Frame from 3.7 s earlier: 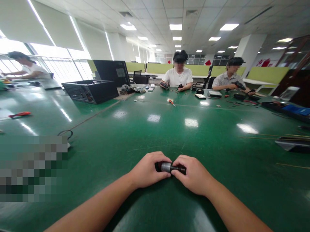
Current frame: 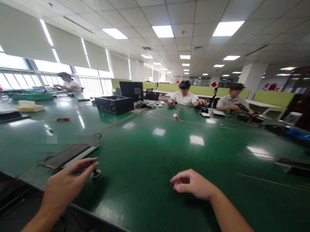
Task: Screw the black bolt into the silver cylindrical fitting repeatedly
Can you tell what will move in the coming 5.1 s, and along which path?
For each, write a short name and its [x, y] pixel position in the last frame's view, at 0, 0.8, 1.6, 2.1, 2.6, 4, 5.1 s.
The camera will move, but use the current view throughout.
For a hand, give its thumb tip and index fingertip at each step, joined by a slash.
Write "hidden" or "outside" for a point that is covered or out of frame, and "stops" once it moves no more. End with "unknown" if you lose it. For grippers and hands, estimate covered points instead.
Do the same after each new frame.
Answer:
silver cylindrical fitting with black shaft: [97, 175] [97, 173] [175, 163] [176, 166] [176, 165] [176, 167] [177, 168]
small dark coil spring: [93, 164] hidden [182, 164] [185, 168] [185, 167] [186, 172] [185, 172]
left hand: [98, 164]/[95, 161] [105, 175]/[104, 165] [178, 171]/[180, 162] [179, 174]/[182, 164] [179, 171]/[181, 163] [178, 175]/[182, 167] [178, 177]/[183, 169]
right hand: [176, 191]/[171, 184] [177, 191]/[172, 183] [186, 174]/[182, 160] [181, 169]/[180, 170] [183, 168]/[182, 169] [183, 173]/[182, 173] [183, 173]/[181, 173]

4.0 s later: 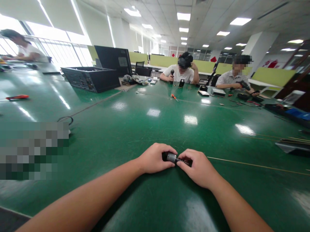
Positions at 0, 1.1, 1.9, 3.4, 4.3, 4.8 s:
silver cylindrical fitting with black shaft: [171, 158] [172, 158] [173, 159] [155, 132] [71, 163] [63, 171]
small dark coil spring: [183, 161] [181, 161] [181, 161] [201, 149] [193, 148] [175, 179]
left hand: [173, 166]/[178, 156] [173, 168]/[179, 158] [175, 168]/[180, 158] [161, 134]/[161, 129] [85, 165]/[81, 157] [143, 191]/[150, 179]
right hand: [180, 163]/[178, 163] [180, 164]/[177, 163] [180, 166]/[179, 163] [192, 147]/[193, 147] [189, 149]/[188, 148] [176, 183]/[174, 177]

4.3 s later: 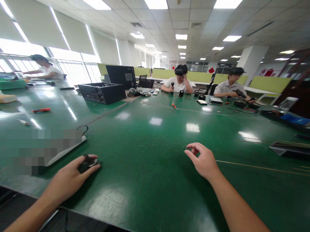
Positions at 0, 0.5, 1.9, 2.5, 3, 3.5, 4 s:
silver cylindrical fitting with black shaft: [91, 162] [91, 165] [91, 165] [92, 164] [164, 154] [169, 158] [170, 161]
small dark coil spring: [191, 150] [175, 174] [80, 152] [134, 153] [171, 154] [177, 158] [180, 162]
left hand: [101, 164]/[98, 158] [149, 182]/[155, 170] [88, 152]/[84, 150] [99, 165]/[96, 159] [165, 160]/[167, 153] [173, 165]/[175, 157] [173, 168]/[177, 159]
right hand: [187, 151]/[186, 150] [175, 175]/[174, 172] [173, 185]/[169, 175] [173, 186]/[169, 175] [178, 162]/[177, 157] [179, 165]/[177, 159] [177, 164]/[176, 164]

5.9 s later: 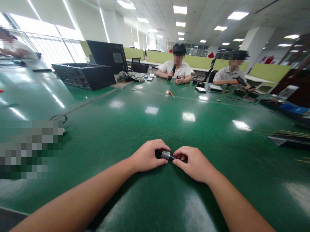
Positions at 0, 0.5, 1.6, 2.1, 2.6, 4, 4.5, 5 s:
silver cylindrical fitting with black shaft: [166, 155] [168, 155] [152, 135] [85, 159] [64, 164] [64, 164] [64, 164] [66, 162]
left hand: [168, 162]/[171, 153] [169, 161]/[174, 152] [158, 140]/[157, 132] [98, 158]/[99, 151] [79, 152]/[58, 137] unknown
right hand: [175, 162]/[173, 159] [173, 160]/[175, 161] [177, 156]/[177, 155] [176, 158]/[175, 157] [171, 160]/[173, 158] [167, 182]/[162, 172] [167, 182]/[163, 172] [176, 149]/[172, 149]

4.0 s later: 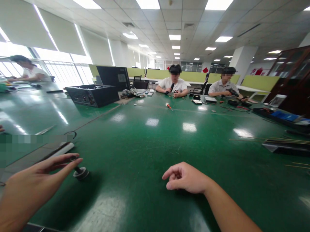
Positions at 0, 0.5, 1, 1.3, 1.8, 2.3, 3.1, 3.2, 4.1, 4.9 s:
silver cylindrical fitting with black shaft: [81, 173] [81, 173] [82, 172] [141, 159] [164, 164] [164, 167] stops
right hand: [167, 191]/[163, 182] [166, 190]/[163, 181] [174, 159]/[171, 159] [184, 148]/[178, 151] [174, 174]/[175, 172] [173, 175]/[173, 175] [174, 174]/[174, 176] [174, 175]/[174, 176] [174, 180]/[175, 179] [173, 176]/[175, 179]

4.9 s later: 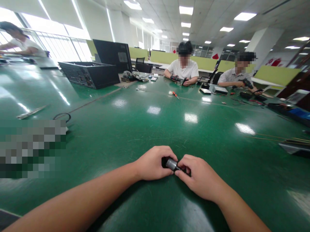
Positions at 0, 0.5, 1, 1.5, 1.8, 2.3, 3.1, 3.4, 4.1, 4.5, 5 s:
silver cylindrical fitting with black shaft: [171, 164] [171, 164] [171, 164] [172, 164] [171, 165] [172, 163] [167, 155] [157, 141] [73, 157] [63, 166] [63, 166]
small dark coil spring: [181, 170] [181, 170] [181, 171] [182, 171] [182, 171] [183, 169] [187, 164] [188, 159] [185, 159] [173, 192] [135, 150]
left hand: [172, 173]/[178, 165] [173, 173]/[178, 165] [172, 173]/[179, 165] [172, 174]/[178, 165] [172, 174]/[179, 165] [174, 173]/[178, 163] [169, 162]/[172, 154] [162, 147]/[161, 139] [82, 157]/[79, 149] [148, 203]/[160, 182] [138, 157]/[135, 143]

